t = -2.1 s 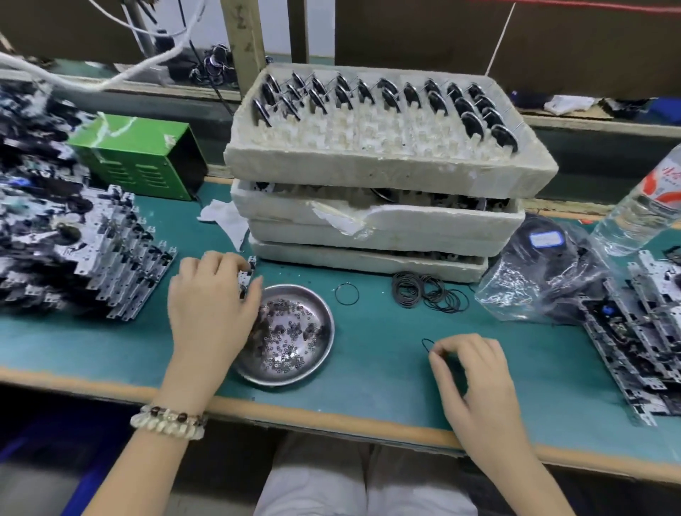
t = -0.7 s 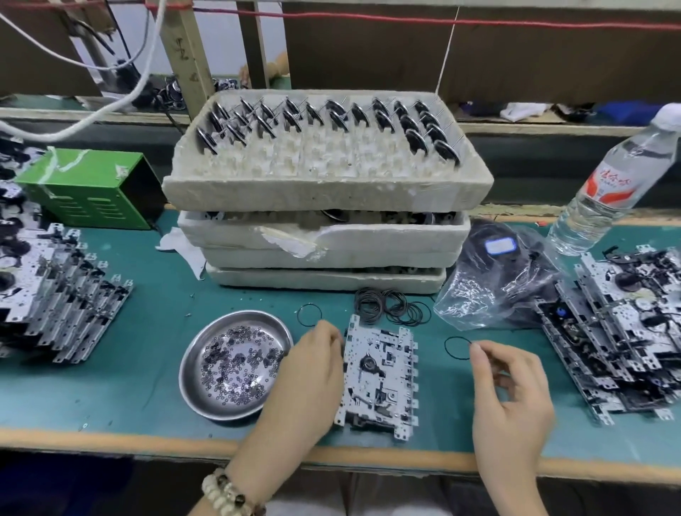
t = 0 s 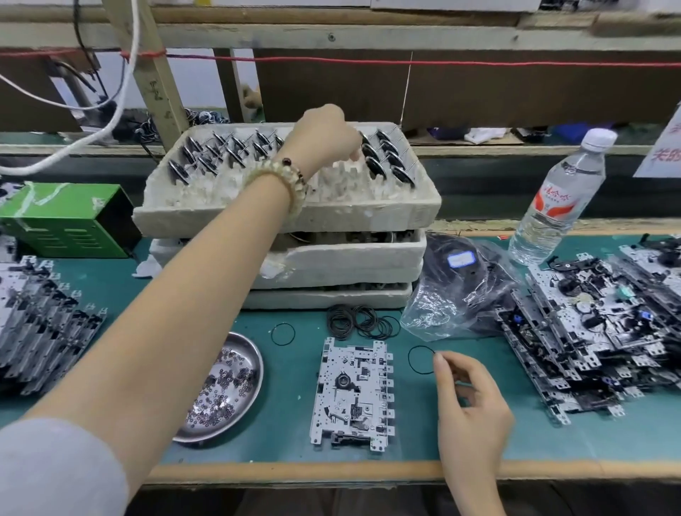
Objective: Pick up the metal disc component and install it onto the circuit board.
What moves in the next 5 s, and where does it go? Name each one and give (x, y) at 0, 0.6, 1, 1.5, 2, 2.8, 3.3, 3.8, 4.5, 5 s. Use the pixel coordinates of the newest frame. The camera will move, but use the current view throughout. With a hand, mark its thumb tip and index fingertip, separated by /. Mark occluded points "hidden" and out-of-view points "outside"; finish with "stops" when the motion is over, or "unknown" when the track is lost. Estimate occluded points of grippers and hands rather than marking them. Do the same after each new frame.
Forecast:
silver mechanism board: (354, 394) (354, 394) (354, 394) (354, 394) (354, 394) (354, 404) (358, 402) (351, 393) (358, 408) (351, 401)
metal flywheel disc: hidden hidden (369, 151) (318, 323) (321, 346) (355, 379) (364, 383) (363, 407) (378, 379) (377, 377)
thin black rubber belt: (421, 360) (424, 360) (419, 362) (409, 335) (344, 338) hidden hidden hidden hidden hidden
left hand: (350, 146)/(348, 154) (360, 148)/(357, 162) (369, 128)/(359, 145) (296, 316)/(297, 338) (304, 338)/(303, 357) (335, 370)/(337, 370) (342, 374)/(342, 380) (345, 354)/(344, 352) (390, 371)/(386, 367) (387, 373)/(386, 369)
right hand: (438, 360)/(435, 358) (438, 358)/(436, 358) (432, 360)/(432, 361) (416, 344)/(415, 339) (352, 337)/(353, 340) (365, 386)/(396, 380) (366, 395)/(397, 382) (369, 427)/(402, 421) (375, 392)/(396, 410) (316, 428)/(343, 418)

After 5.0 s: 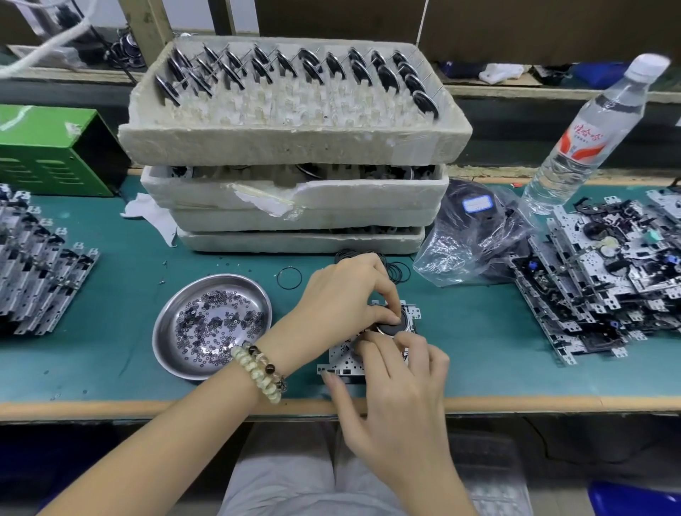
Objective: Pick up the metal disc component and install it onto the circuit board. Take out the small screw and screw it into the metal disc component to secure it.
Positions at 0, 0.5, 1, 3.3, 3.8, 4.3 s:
silver mechanism board: (364, 343) (370, 343) (370, 343) hidden hidden (422, 345)
left hand: (400, 316)/(400, 312) (366, 319)/(392, 327) (313, 301)/(330, 289) unknown
right hand: (332, 367)/(357, 358) (420, 345)/(423, 356) (424, 354)/(430, 390) unknown

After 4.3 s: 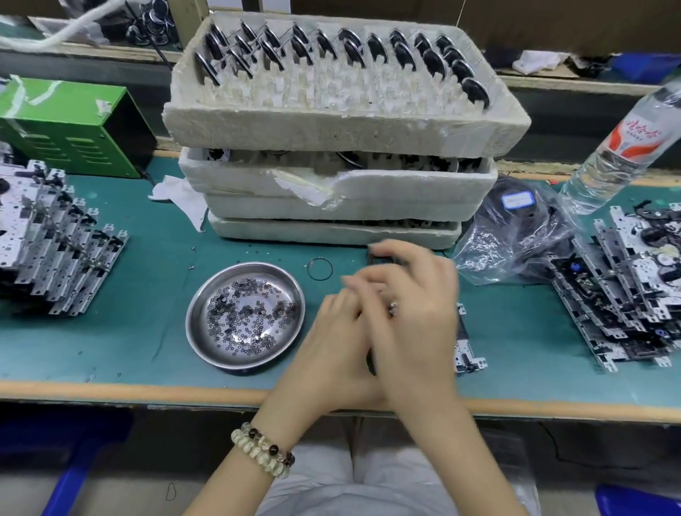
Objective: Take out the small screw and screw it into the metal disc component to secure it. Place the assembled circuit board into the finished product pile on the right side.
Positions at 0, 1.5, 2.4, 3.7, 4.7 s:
silver mechanism board: (462, 346) (405, 340) (398, 340) (466, 311) (454, 327)
metal flywheel disc: hidden hidden hidden (463, 283) (471, 307)
left hand: (417, 378)/(399, 287) (418, 379)/(405, 285) (419, 378)/(404, 285) (406, 344)/(359, 251) (334, 314)/(357, 269)
right hand: (358, 274)/(359, 277) (402, 305)/(409, 314) (412, 317)/(421, 328) (469, 316)/(466, 293) (548, 355)/(519, 316)

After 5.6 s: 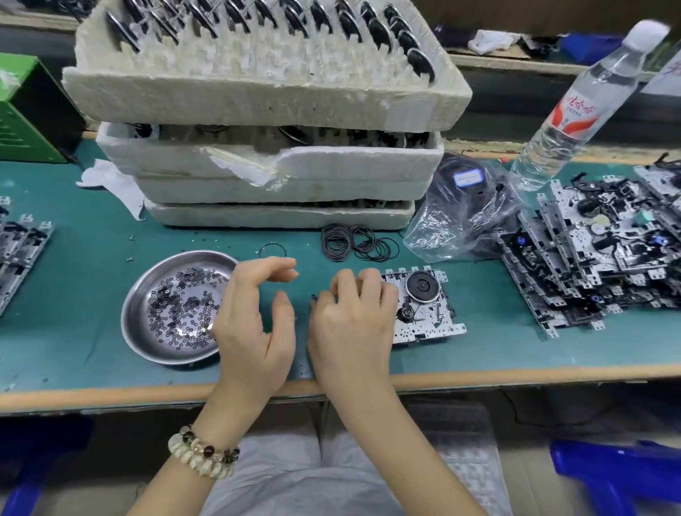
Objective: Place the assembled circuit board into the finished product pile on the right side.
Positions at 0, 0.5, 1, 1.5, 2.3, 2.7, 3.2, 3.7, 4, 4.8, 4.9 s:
silver mechanism board: (417, 306) (417, 306) (417, 306) (396, 317) (379, 322) (377, 320) (375, 310) (376, 302) (374, 311) (373, 324) (373, 324)
metal flywheel disc: (421, 286) (421, 286) (421, 286) (402, 296) (386, 302) (384, 299) (382, 289) (383, 284) (381, 288) (383, 301) (383, 300)
small black plastic pin: (314, 298) (355, 297) (397, 295) (442, 294) (409, 310) (410, 306) (416, 295) (420, 292) (414, 286) (404, 308) (403, 308)
left hand: (272, 288)/(286, 260) (274, 288)/(286, 262) (384, 329)/(370, 288) (372, 354)/(356, 278) (350, 359)/(346, 279) (347, 356)/(341, 279) (348, 334)/(340, 268) (347, 320)/(347, 261) (348, 332)/(340, 269) (345, 354)/(338, 286) (344, 356)/(339, 287)
right hand: (342, 303)/(336, 318) (351, 294)/(330, 309) (429, 284)/(427, 285) (443, 301)/(445, 294) (412, 316)/(409, 313) (413, 306)/(412, 312) (428, 299)/(424, 303) (431, 294)/(427, 297) (431, 284)/(431, 286) (419, 301)/(423, 319) (418, 302)/(422, 317)

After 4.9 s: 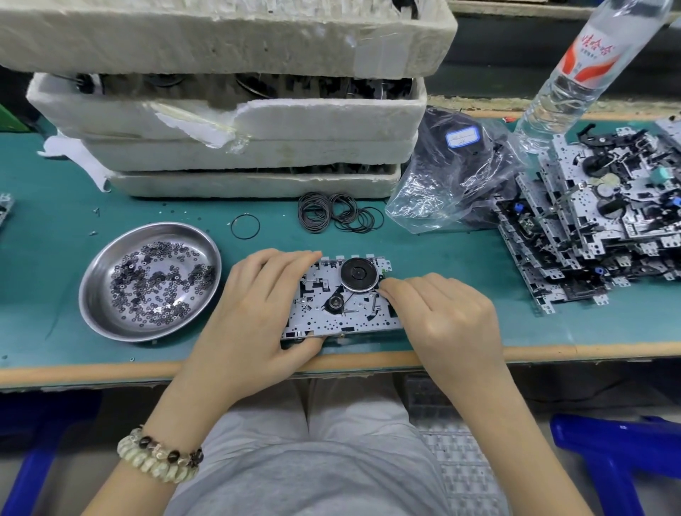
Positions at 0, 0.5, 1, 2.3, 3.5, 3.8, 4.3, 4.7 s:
silver mechanism board: (340, 298) (342, 298) (341, 302) (338, 302) (332, 300) (331, 302) (339, 290) (668, 92)
metal flywheel disc: (359, 273) (360, 274) (358, 279) (357, 277) (355, 274) (353, 278) (372, 278) outside
small black plastic pin: (380, 281) (387, 276) (381, 281) (400, 289) (388, 241) stops
left hand: (316, 332)/(314, 259) (316, 332)/(315, 258) (317, 337)/(317, 259) (338, 344)/(321, 254) (338, 348)/(322, 247) (309, 335)/(316, 242) (300, 311)/(300, 232) (302, 314)/(306, 239)
right hand: (396, 275)/(401, 291) (398, 282)/(393, 272) (384, 290)/(385, 277) (417, 286)/(422, 291) (384, 214)/(384, 204) (332, 362)/(335, 247) (338, 336)/(334, 237) (580, 136)/outside

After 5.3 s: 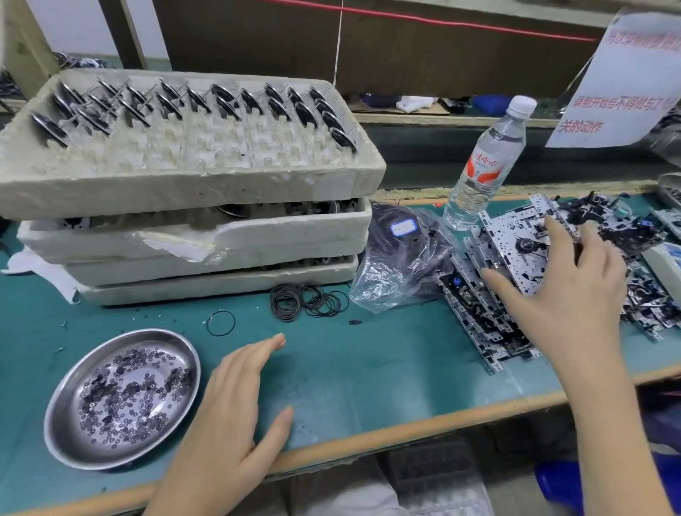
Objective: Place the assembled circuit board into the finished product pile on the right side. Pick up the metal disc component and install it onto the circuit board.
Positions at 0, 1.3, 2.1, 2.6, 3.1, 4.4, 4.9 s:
silver mechanism board: (532, 243) (568, 217) (568, 217) (568, 217) (568, 217) hidden hidden
pile of assembled mechanism boards: (500, 298) (540, 263) (543, 247) (539, 248) (537, 253) hidden hidden
left hand: (291, 408)/(288, 337) (294, 412)/(290, 340) (303, 403)/(292, 344) (297, 413)/(293, 350) (296, 410)/(293, 350) outside outside
right hand: (490, 269)/(556, 221) (499, 318)/(508, 261) (495, 297)/(515, 235) (488, 295)/(500, 241) (379, 316)/(381, 313) (316, 338)/(320, 336) (318, 333)/(322, 332)

